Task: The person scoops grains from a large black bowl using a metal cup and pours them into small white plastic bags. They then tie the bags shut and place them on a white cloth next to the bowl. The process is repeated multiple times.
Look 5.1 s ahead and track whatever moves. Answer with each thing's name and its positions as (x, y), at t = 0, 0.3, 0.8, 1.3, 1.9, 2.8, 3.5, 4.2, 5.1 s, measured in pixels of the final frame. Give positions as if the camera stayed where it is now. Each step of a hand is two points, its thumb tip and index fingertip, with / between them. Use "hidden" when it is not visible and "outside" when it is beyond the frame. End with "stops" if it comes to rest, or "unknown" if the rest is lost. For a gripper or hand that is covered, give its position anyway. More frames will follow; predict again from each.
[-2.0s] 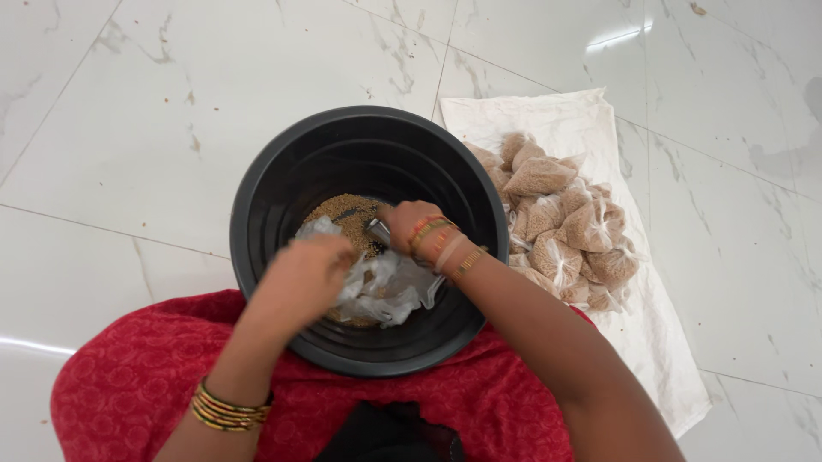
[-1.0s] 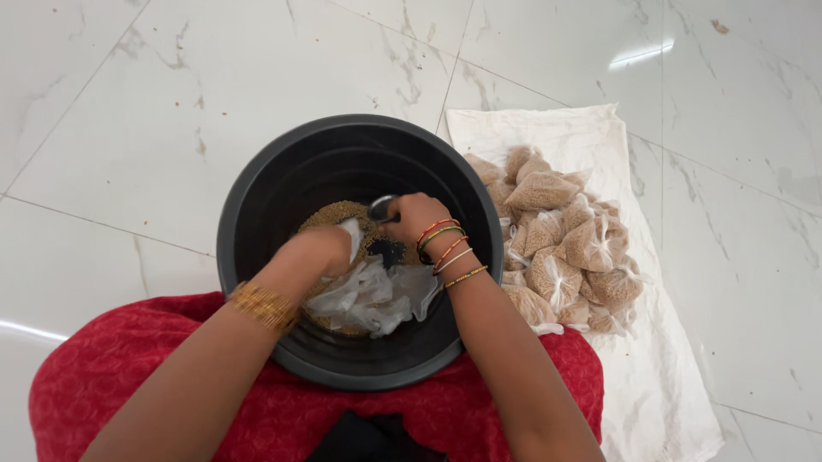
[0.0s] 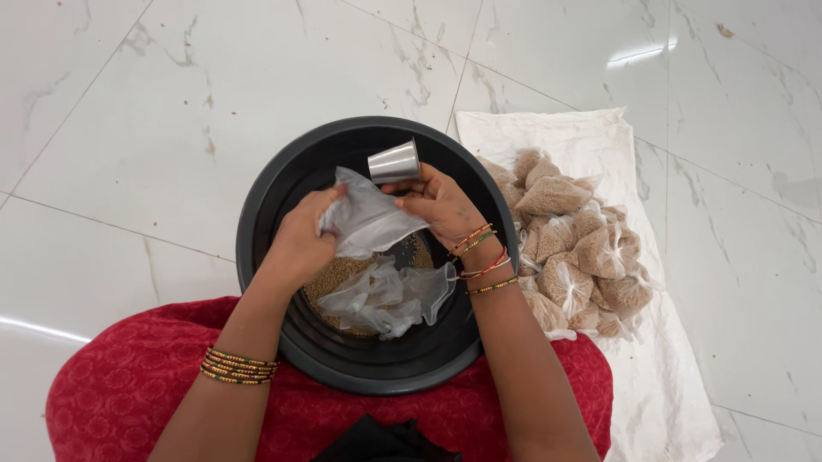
small steel cup: (394, 163) (412, 149) (392, 150) (391, 148) (406, 143) (412, 146) (377, 161) (349, 243) (392, 307)
small white plastic bag: (369, 216) (378, 207) (372, 194) (371, 226) (386, 223) (378, 216) (324, 195) (333, 199) (272, 160)
bunch of empty plastic bags: (388, 296) (388, 296) (388, 296) (388, 296) (388, 296) (388, 296) (388, 296) (388, 296) (398, 326)
left hand: (328, 236)/(343, 187) (354, 214)/(341, 192) (373, 224)/(361, 215) (363, 217)/(363, 209) (353, 206)/(355, 205) (344, 218)/(349, 209) (296, 198)/(308, 199) (310, 205)/(328, 203) (275, 201)/(253, 171)
right hand: (396, 203)/(389, 170) (411, 188)/(405, 157) (398, 199)/(387, 159) (394, 209)/(386, 157) (394, 206)/(398, 161) (412, 198)/(407, 153) (378, 212)/(371, 176) (353, 258)/(349, 242) (422, 332)/(407, 316)

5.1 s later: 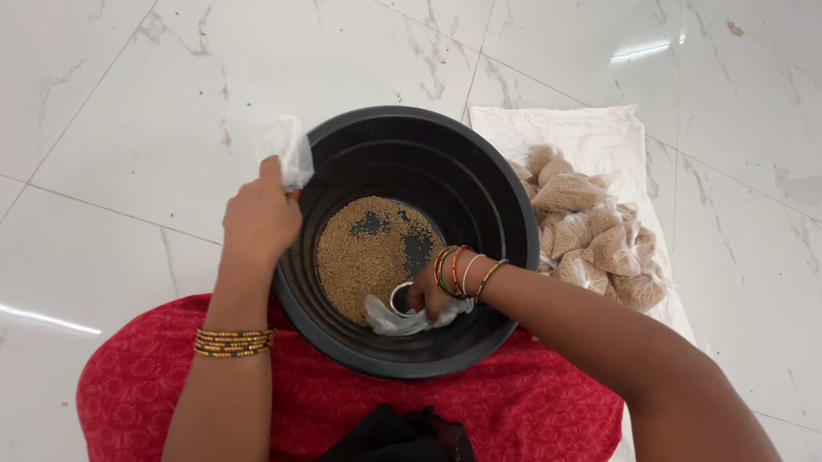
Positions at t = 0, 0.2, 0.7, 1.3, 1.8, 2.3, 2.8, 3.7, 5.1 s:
small steel cup: (405, 299) (415, 292) (423, 313) (395, 305) (371, 256) (361, 240) (353, 227) (388, 199) (388, 199)
small white plastic bag: (289, 151) (275, 149) (297, 158) (280, 164) (335, 147) (347, 168) (337, 165) stops
large black bowl: (401, 241) (395, 231) (415, 253) (401, 251) stops
bunch of empty plastic bags: (414, 317) (424, 311) (434, 330) (400, 322) (393, 302) stops
left hand: (292, 192)/(270, 162) (284, 186)/(259, 175) (305, 195)/(283, 188) (293, 205)/(266, 192) (350, 180)/(308, 141) (330, 178)/(324, 158) (319, 178)/(312, 156) stops
right hand: (435, 324)/(419, 308) (444, 315)/(434, 303) (454, 331)/(448, 322) (424, 327)/(416, 316) (395, 298)/(386, 268) (372, 292)/(403, 282) (355, 219)/(368, 229) (389, 222)/(401, 206) (367, 216)/(360, 205)

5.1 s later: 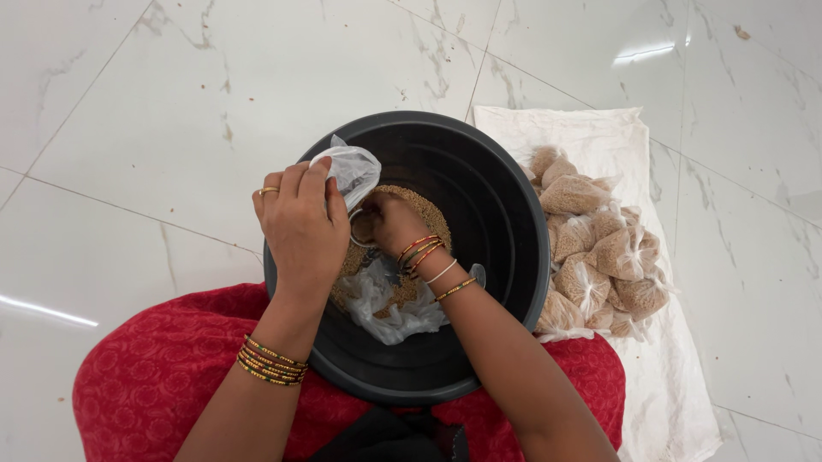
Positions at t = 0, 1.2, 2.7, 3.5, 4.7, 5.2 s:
small steel cup: (365, 227) (365, 227) (365, 227) (365, 227) hidden (423, 212)
small white plastic bag: (351, 171) (346, 171) (357, 173) (360, 174) (382, 203) (381, 207)
left hand: (331, 184)/(325, 162) (327, 185)/(320, 162) (337, 184)/(332, 162) (342, 186)/(338, 165) (360, 208)/(368, 187) (356, 225)/(366, 192)
right hand: (372, 217)/(364, 205) (330, 276)/(326, 233) (384, 238)/(377, 223) (342, 313)/(342, 296) (394, 226)/(404, 186) (418, 239)/(411, 188)

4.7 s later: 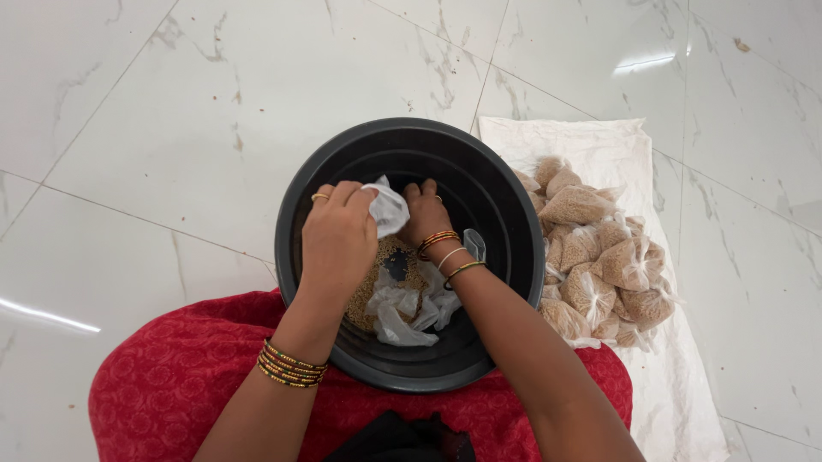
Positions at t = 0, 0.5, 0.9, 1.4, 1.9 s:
small steel cup: hidden (426, 217) (410, 222) (398, 231) (433, 213)
left hand: (364, 213)/(372, 193) (360, 230)/(370, 198) (374, 239)/(394, 191) (373, 230)/(392, 188) (367, 217)/(377, 174)
right hand: (398, 232)/(408, 192) (421, 243)/(414, 193) (397, 241)/(412, 194) (402, 253)/(389, 216) (420, 224)/(430, 196)

